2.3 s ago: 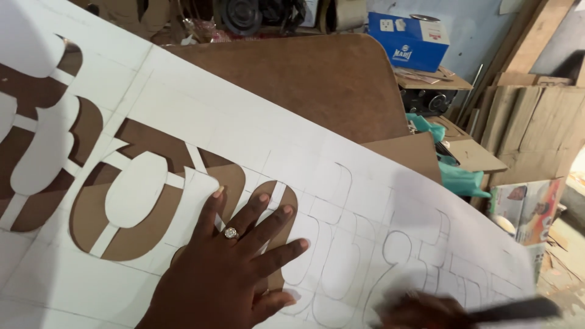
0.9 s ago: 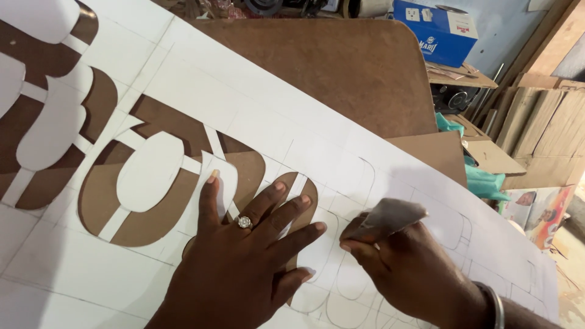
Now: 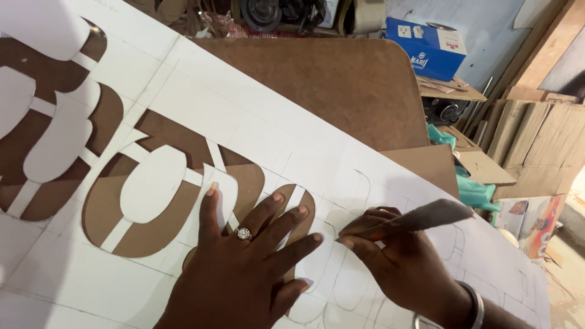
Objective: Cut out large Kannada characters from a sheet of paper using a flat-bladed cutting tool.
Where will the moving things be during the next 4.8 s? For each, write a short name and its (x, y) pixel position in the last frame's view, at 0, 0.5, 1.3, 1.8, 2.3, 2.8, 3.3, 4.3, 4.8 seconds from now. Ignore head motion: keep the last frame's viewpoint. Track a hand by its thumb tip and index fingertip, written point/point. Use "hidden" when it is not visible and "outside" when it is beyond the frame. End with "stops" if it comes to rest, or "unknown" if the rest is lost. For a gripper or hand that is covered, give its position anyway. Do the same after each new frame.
flat-bladed metal cutting tool: (407, 222) (381, 208) (451, 205) (427, 178) (410, 174) (411, 176) (430, 171) (473, 191) (441, 148)
left hand: (307, 289)/(313, 239) (308, 287)/(313, 237) (312, 285)/(318, 239) (336, 283)/(337, 241) (335, 275)/(335, 233) (330, 275)/(330, 234) (331, 277)/(329, 233) (329, 274)/(327, 233) (339, 212)/(346, 192)
right hand: (346, 244)/(346, 240) (340, 238)/(339, 239) (379, 225)/(376, 224) (365, 202)/(365, 200) (368, 205)/(369, 203) (369, 211)/(370, 209) (371, 195)/(369, 194) (398, 193)/(395, 194) (376, 162)/(374, 167)

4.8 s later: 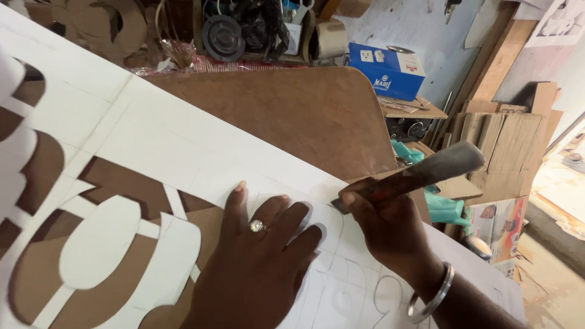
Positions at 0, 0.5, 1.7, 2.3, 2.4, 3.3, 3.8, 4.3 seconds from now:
flat-bladed metal cutting tool: (409, 178) (397, 173) (390, 170) (395, 189) (395, 191) (416, 205) (396, 181) (378, 172)
left hand: (309, 260)/(315, 237) (307, 251)/(303, 216) (294, 247)/(291, 220) (293, 244)/(291, 220) (293, 242)/(292, 217) (292, 241)/(292, 218) (295, 248)/(296, 221) (297, 245)/(296, 218)
right hand: (346, 197)/(344, 201) (338, 200)/(337, 200) (336, 200)/(338, 212) (337, 207)/(335, 231) (337, 207)/(333, 231) (351, 211)/(347, 224) (335, 204)/(335, 203) (330, 201)/(329, 204)

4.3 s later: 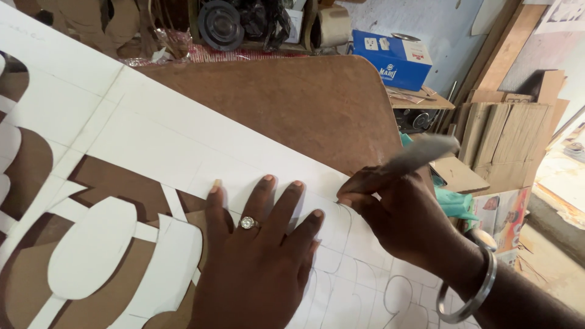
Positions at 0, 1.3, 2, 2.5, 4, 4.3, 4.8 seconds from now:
flat-bladed metal cutting tool: (399, 168) (424, 182) (423, 207) (420, 217) (424, 228) (427, 238) (430, 259)
left hand: (314, 246)/(313, 217) (309, 244)/(311, 217) (307, 243)/(308, 215) (309, 244)/(309, 215) (328, 270)/(310, 214) stops
right hand: (347, 198)/(345, 201) (361, 207)/(363, 220) (361, 217)/(360, 244) (356, 225)/(356, 249) (362, 249)/(366, 255) (362, 253)/(366, 260) (364, 263)/(366, 275)

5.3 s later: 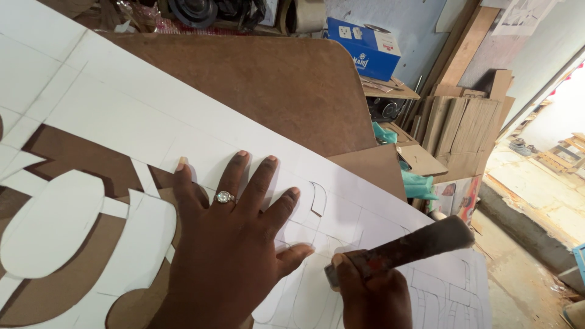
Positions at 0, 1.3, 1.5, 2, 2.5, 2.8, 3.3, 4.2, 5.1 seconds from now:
flat-bladed metal cutting tool: (399, 252) (388, 205) (389, 203) (397, 203) (407, 209) (410, 214) (415, 223) (417, 249) (415, 269)
right hand: (338, 256)/(340, 261) (342, 234)/(337, 233) (346, 235)/(341, 234) (348, 235)/(345, 233) (357, 239)/(355, 240) (358, 242)/(355, 238) (355, 243)/(358, 245) (356, 254)/(355, 264) (352, 273)/(350, 282)

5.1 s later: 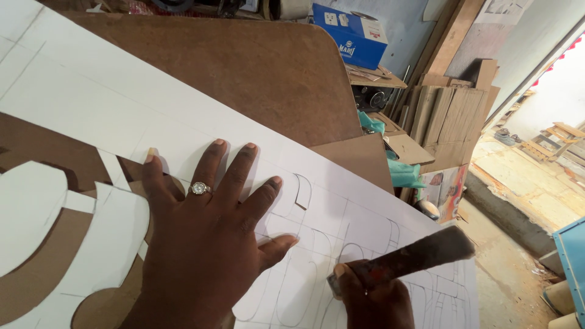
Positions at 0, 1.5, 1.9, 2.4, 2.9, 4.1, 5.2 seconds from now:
flat-bladed metal cutting tool: (402, 261) (397, 255) (387, 245) (367, 264) (367, 233) (388, 247) (390, 278)
right hand: (339, 267)/(338, 276) (326, 269)/(325, 258) (322, 271)/(322, 263) (316, 273)/(320, 269) (325, 262)/(321, 260) (325, 261)/(328, 264) (326, 280)/(331, 282)

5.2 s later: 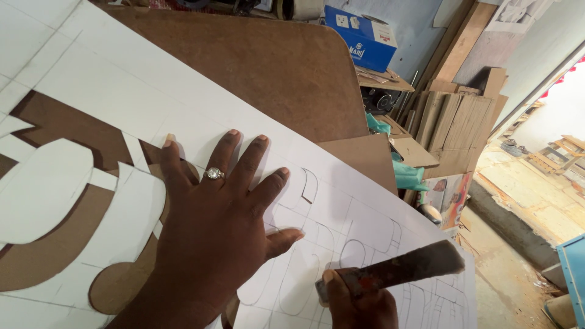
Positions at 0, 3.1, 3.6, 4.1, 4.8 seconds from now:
flat-bladed metal cutting tool: (390, 272) hidden hidden (402, 296) (408, 312)
left hand: (297, 233)/(279, 171) (295, 237)/(278, 176) (294, 234)/(278, 173) (298, 233)/(282, 172) (322, 302)/(345, 247)

